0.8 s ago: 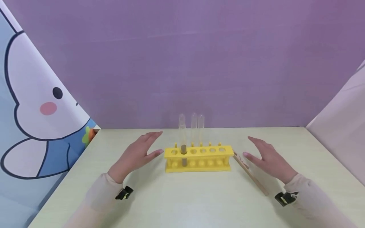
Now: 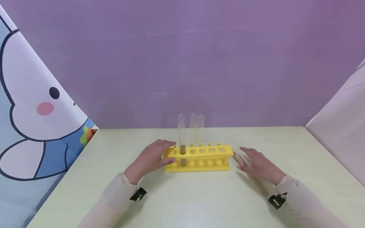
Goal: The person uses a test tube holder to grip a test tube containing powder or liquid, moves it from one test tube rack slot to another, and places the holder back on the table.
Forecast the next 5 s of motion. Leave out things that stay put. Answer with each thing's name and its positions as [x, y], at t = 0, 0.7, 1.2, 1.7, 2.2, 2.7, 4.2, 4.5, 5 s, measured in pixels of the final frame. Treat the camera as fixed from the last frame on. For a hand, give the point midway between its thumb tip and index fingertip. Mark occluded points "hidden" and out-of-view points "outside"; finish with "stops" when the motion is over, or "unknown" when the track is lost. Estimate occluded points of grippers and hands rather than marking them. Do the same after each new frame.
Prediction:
wooden test tube holder: [248, 171] [243, 166] [242, 166] [242, 166] [244, 165] [247, 160] [233, 136] [224, 136] [211, 131]
right hand: [238, 157] [241, 169] [242, 172] [243, 173] [244, 172] [249, 168] [239, 145] [231, 144] [220, 139]

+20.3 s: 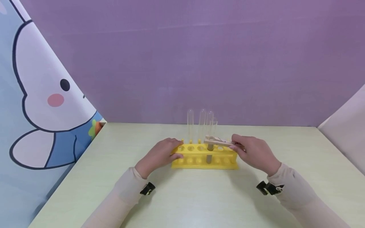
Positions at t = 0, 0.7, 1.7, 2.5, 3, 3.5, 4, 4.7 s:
wooden test tube holder: [224, 142] [225, 135] [227, 125] [235, 119] [244, 123] [249, 132] [257, 135] [257, 149]
right hand: [233, 150] [235, 142] [237, 133] [244, 129] [251, 132] [256, 140] [263, 143] [261, 157]

